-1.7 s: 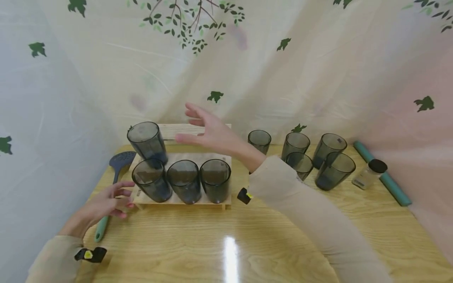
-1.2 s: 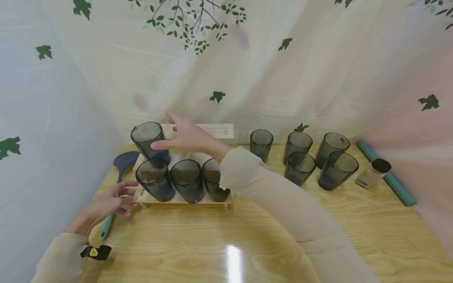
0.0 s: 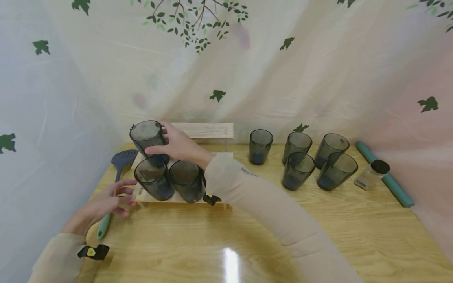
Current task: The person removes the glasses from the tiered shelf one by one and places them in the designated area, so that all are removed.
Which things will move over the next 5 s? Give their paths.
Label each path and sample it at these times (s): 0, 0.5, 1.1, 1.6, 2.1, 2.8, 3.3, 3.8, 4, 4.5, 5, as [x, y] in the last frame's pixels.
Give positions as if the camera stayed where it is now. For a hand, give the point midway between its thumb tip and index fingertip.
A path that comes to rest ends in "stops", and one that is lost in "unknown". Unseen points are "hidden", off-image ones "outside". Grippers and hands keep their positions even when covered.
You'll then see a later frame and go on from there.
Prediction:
smoky gray drinking glass: [150, 141] [150, 139] [189, 100] [257, 124] [258, 158] [258, 166] stops
right hand: [151, 136] [151, 132] [192, 95] [257, 119] [261, 154] [261, 161] [261, 163] [263, 161] [260, 157] [228, 171] [219, 175]

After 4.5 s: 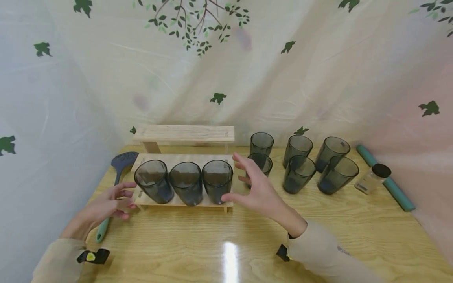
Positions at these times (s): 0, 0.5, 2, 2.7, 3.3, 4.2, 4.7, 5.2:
smoky gray drinking glass: [217, 182] [217, 181] [331, 199] [350, 203] stops
right hand: [229, 175] [219, 178] [331, 198] [352, 203] [376, 175] [212, 164] [188, 176] [187, 178]

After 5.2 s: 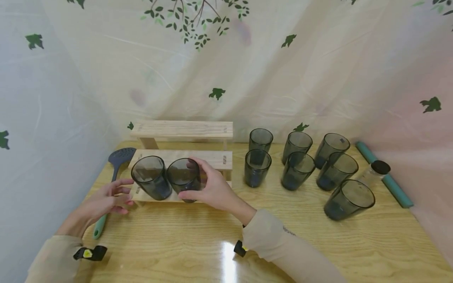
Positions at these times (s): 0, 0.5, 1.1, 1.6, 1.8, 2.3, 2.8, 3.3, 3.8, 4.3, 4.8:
smoky gray drinking glass: [185, 178] [217, 175] [282, 187] [302, 197] stops
right hand: [185, 175] [217, 172] [285, 182] [304, 194] [305, 194] [308, 190] [266, 177] [176, 172] [151, 173] [151, 173] [159, 171]

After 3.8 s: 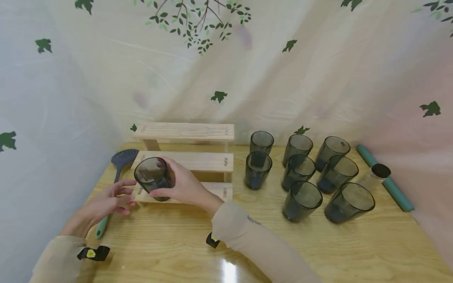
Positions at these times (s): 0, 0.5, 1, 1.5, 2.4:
smoky gray drinking glass: [154, 178] [153, 178] [160, 176] [215, 160] [253, 190]
right hand: [153, 174] [154, 174] [162, 172] [216, 156] [254, 186]

